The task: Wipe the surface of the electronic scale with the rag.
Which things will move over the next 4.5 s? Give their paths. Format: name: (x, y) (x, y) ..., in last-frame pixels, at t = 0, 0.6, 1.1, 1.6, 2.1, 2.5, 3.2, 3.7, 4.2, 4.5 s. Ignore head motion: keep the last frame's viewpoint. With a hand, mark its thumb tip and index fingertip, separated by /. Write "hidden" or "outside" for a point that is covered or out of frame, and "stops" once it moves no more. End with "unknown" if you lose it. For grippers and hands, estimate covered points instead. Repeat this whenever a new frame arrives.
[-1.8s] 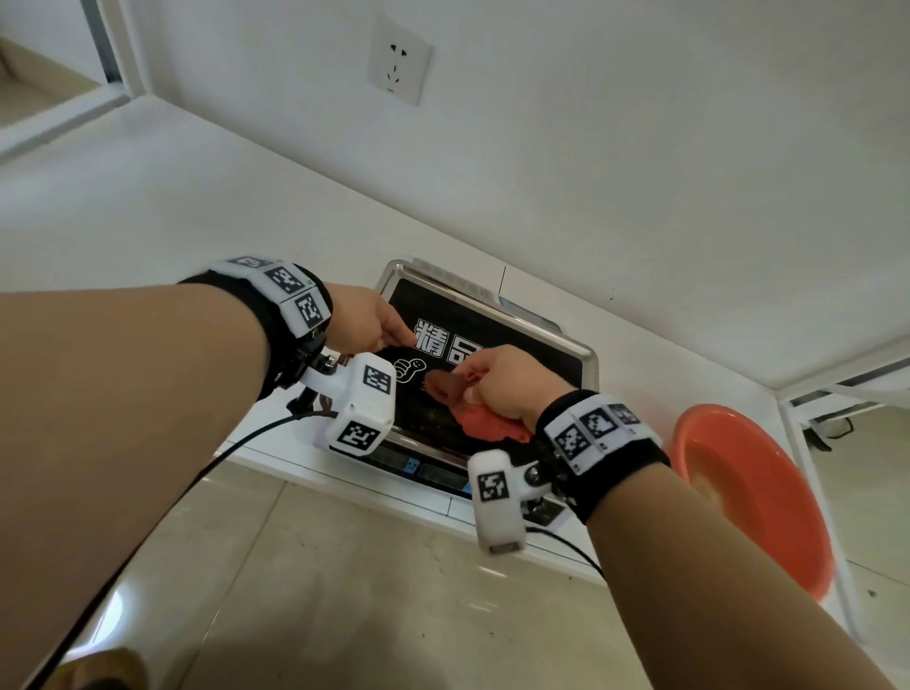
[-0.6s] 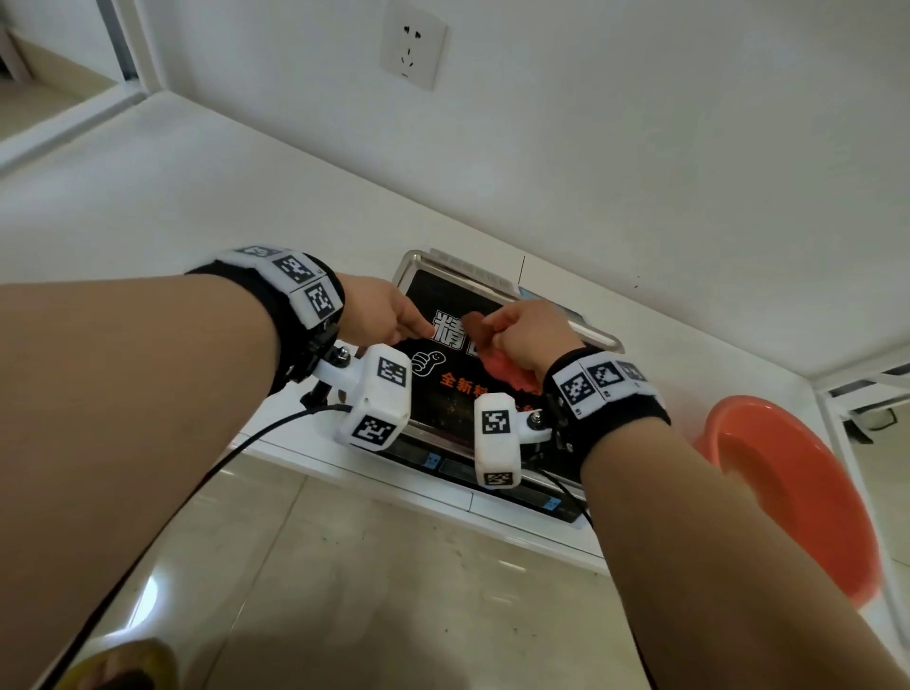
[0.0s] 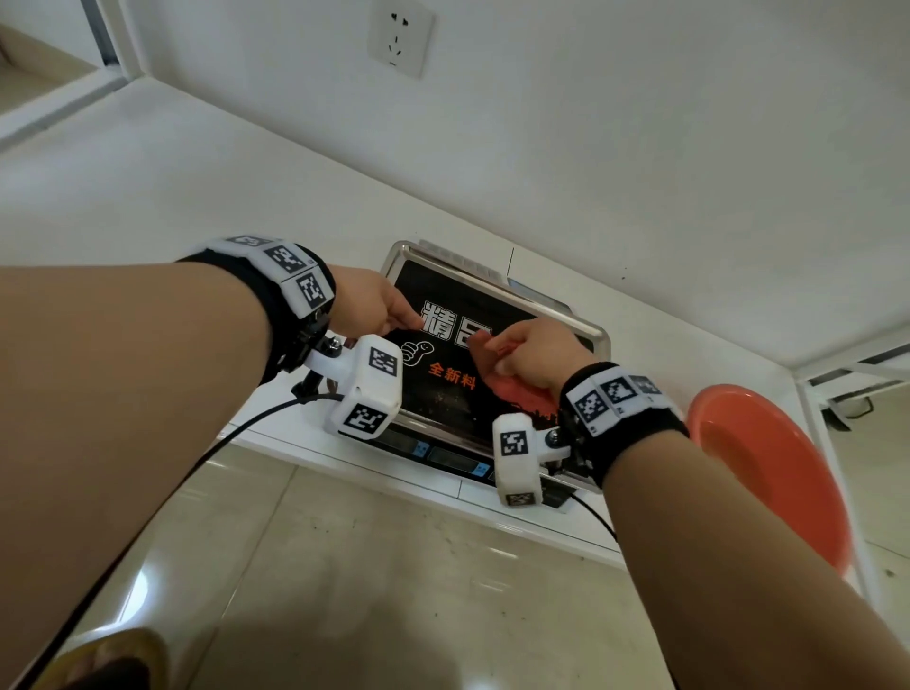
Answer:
red rag: (509, 381) (518, 370) (564, 385) (550, 389) (537, 382) (480, 411) (478, 422) (483, 391) (403, 399) (447, 408)
left hand: (384, 327)/(423, 326) (382, 329)/(426, 324) (394, 330)/(427, 327) (399, 335)/(436, 331) (403, 329)/(435, 329) (401, 334)/(434, 326) (401, 342)/(434, 328) (352, 329)/(365, 298) (339, 361)/(356, 309) (338, 364)/(358, 309)
right hand: (501, 366)/(483, 354) (513, 350)/(501, 337) (544, 365)/(535, 372) (542, 369)/(532, 369) (543, 365)/(528, 352) (477, 396)/(458, 385) (471, 387)/(475, 394) (463, 366)/(454, 369) (414, 392)/(380, 389) (454, 396)/(433, 403)

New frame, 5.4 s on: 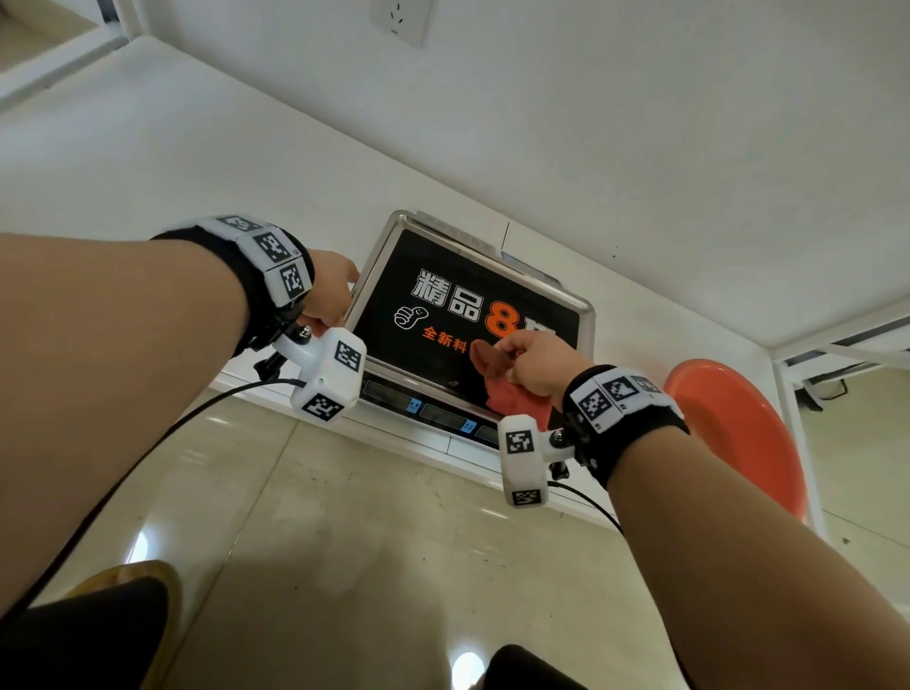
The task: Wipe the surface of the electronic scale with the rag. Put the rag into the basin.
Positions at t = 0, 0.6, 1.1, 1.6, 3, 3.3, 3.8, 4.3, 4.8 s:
red rag: (506, 388) (445, 384) (429, 380) (453, 406) (489, 302) (486, 277) (493, 291) (516, 270) (495, 304)
left hand: (332, 317)/(356, 274) (335, 317)/(353, 272) (332, 318)/(346, 284) (334, 312)/(348, 293) (463, 260)/(462, 259) (463, 236)/(466, 242) (476, 276)/(498, 238) (495, 277)/(494, 267) (501, 258)/(501, 268)
right hand: (507, 371)/(487, 358) (441, 374)/(420, 350) (425, 403)/(416, 359) (431, 395)/(432, 384) (498, 256)/(508, 252) (497, 261)/(501, 260) (517, 228)/(476, 263) (513, 248)/(522, 249) (495, 262)/(495, 266)

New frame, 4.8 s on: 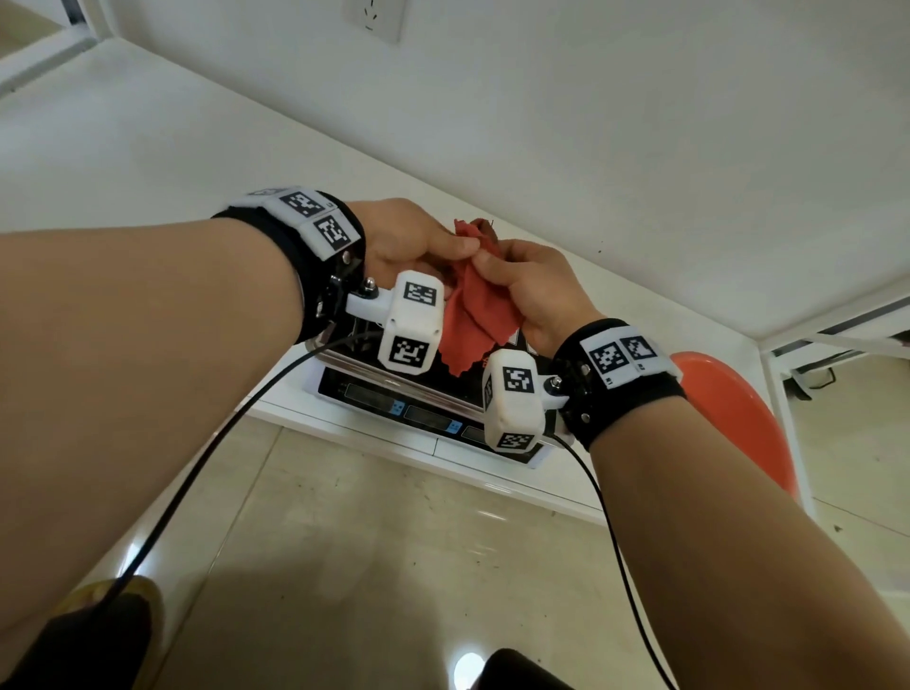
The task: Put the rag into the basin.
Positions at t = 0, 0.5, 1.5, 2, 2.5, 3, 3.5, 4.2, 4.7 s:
red rag: (475, 302) (504, 239) (467, 251) (467, 246) (544, 304) (519, 301) (506, 289) (428, 292) (381, 251)
left hand: (479, 255)/(479, 264) (487, 251)/(491, 271) (439, 259)/(459, 233) (458, 259)/(481, 246) (375, 244)/(396, 241) (349, 260)/(352, 261) (344, 262)/(349, 259) (341, 254)/(354, 260) (345, 256)/(357, 264)
right hand: (474, 259)/(475, 263) (505, 221)/(503, 224) (513, 248)/(519, 240) (453, 259)/(477, 233) (560, 323)/(567, 296) (503, 321)/(530, 312) (529, 278)/(529, 270) (440, 285)/(434, 284) (391, 256)/(391, 256)

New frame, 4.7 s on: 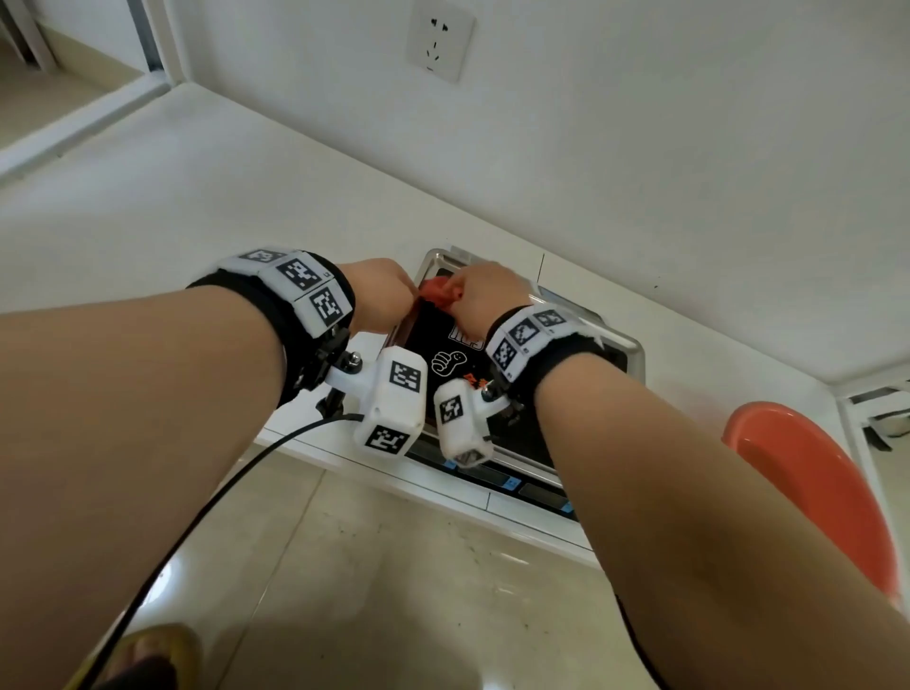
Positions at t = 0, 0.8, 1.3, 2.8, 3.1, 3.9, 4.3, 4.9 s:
red rag: (439, 293) (466, 358) (449, 344) (587, 386) (605, 448) (580, 449) (610, 428) (619, 392)
left hand: (408, 303)/(417, 309) (405, 303)/(421, 303) (410, 302)/(417, 307) (454, 339)/(455, 335) (461, 349)/(461, 337) (463, 351)/(466, 341) (454, 348)/(471, 336) (444, 345)/(472, 330)
right hand: (450, 300)/(448, 297) (483, 371)/(475, 366) (463, 349)/(458, 346) (572, 374)/(572, 378) (580, 428)/(589, 430) (572, 419)/(575, 429) (612, 419)/(603, 414) (609, 362)/(623, 387)

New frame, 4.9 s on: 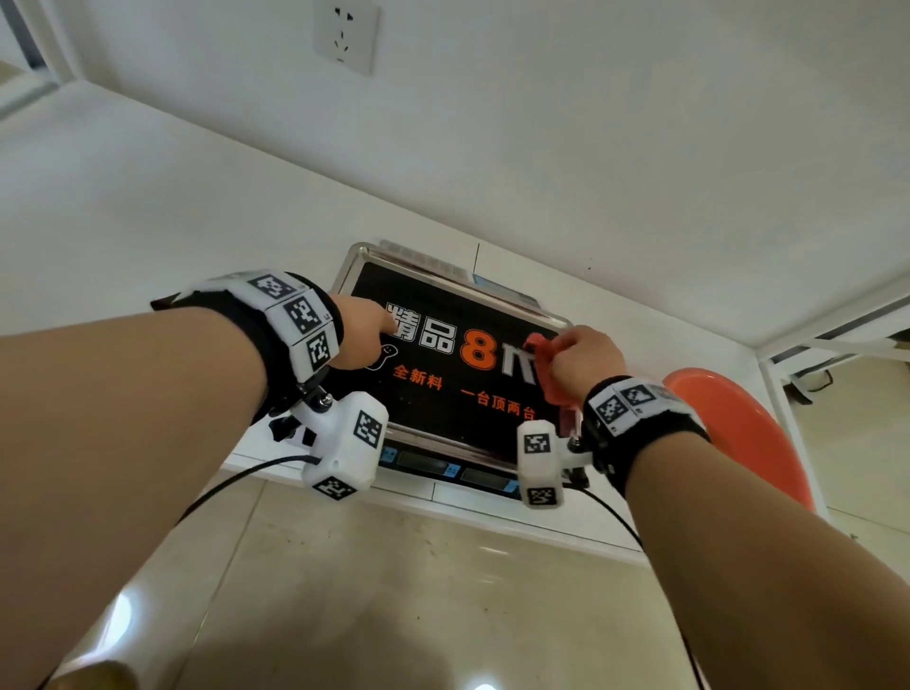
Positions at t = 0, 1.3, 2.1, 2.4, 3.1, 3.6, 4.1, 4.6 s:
red rag: (547, 370) (546, 444) (473, 401) (486, 371) (455, 345) (387, 319) (325, 389) (381, 426)
left hand: (364, 338)/(396, 321) (370, 337)/(392, 325) (330, 303)/(328, 287) (306, 337)/(274, 332) (301, 350)/(292, 352) (288, 361)/(297, 355) (284, 367)/(300, 355) (291, 360)/(293, 352)
right hand: (536, 342)/(550, 364) (524, 417)/(532, 430) (482, 397)/(454, 387) (484, 360)/(478, 358) (445, 354)/(443, 311) (366, 304)/(390, 330) (322, 378)/(306, 398) (389, 419)/(381, 432)

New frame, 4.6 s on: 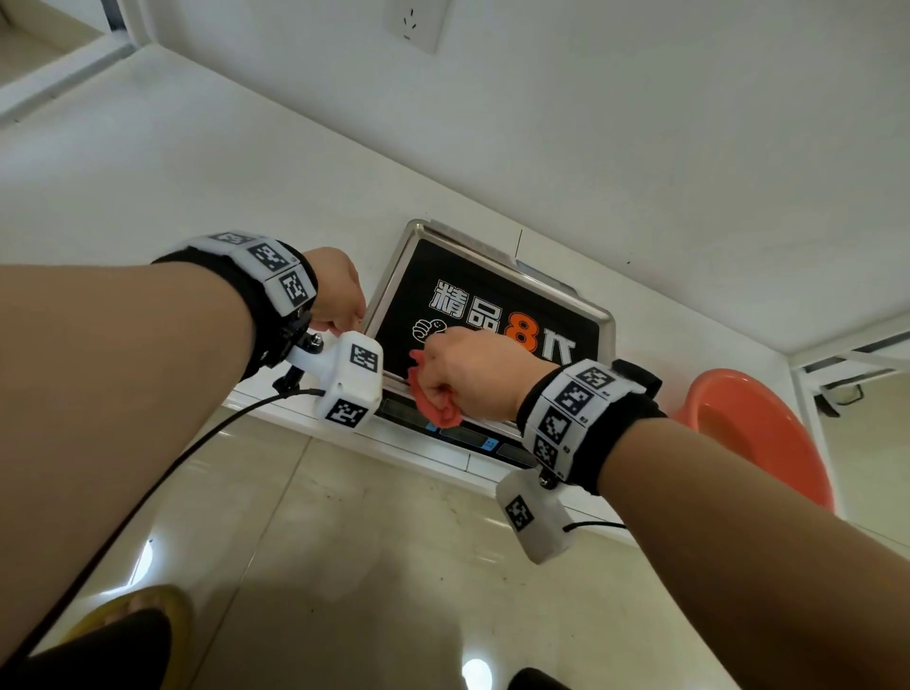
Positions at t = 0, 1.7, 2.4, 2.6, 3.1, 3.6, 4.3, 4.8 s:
red rag: (431, 396) (514, 379) (456, 397) (441, 397) (437, 400) (439, 402) (462, 399) (499, 379)
left hand: (354, 327)/(354, 320) (411, 333)/(430, 342) (409, 337)/(430, 345) (409, 341)/(434, 347) stops
right hand: (439, 390)/(431, 401) (519, 376)/(504, 367) (453, 396)/(456, 397) (442, 412)/(452, 382) (449, 405)/(442, 373) (449, 410)/(439, 396) (477, 392)/(475, 397) (505, 360)/(483, 367)

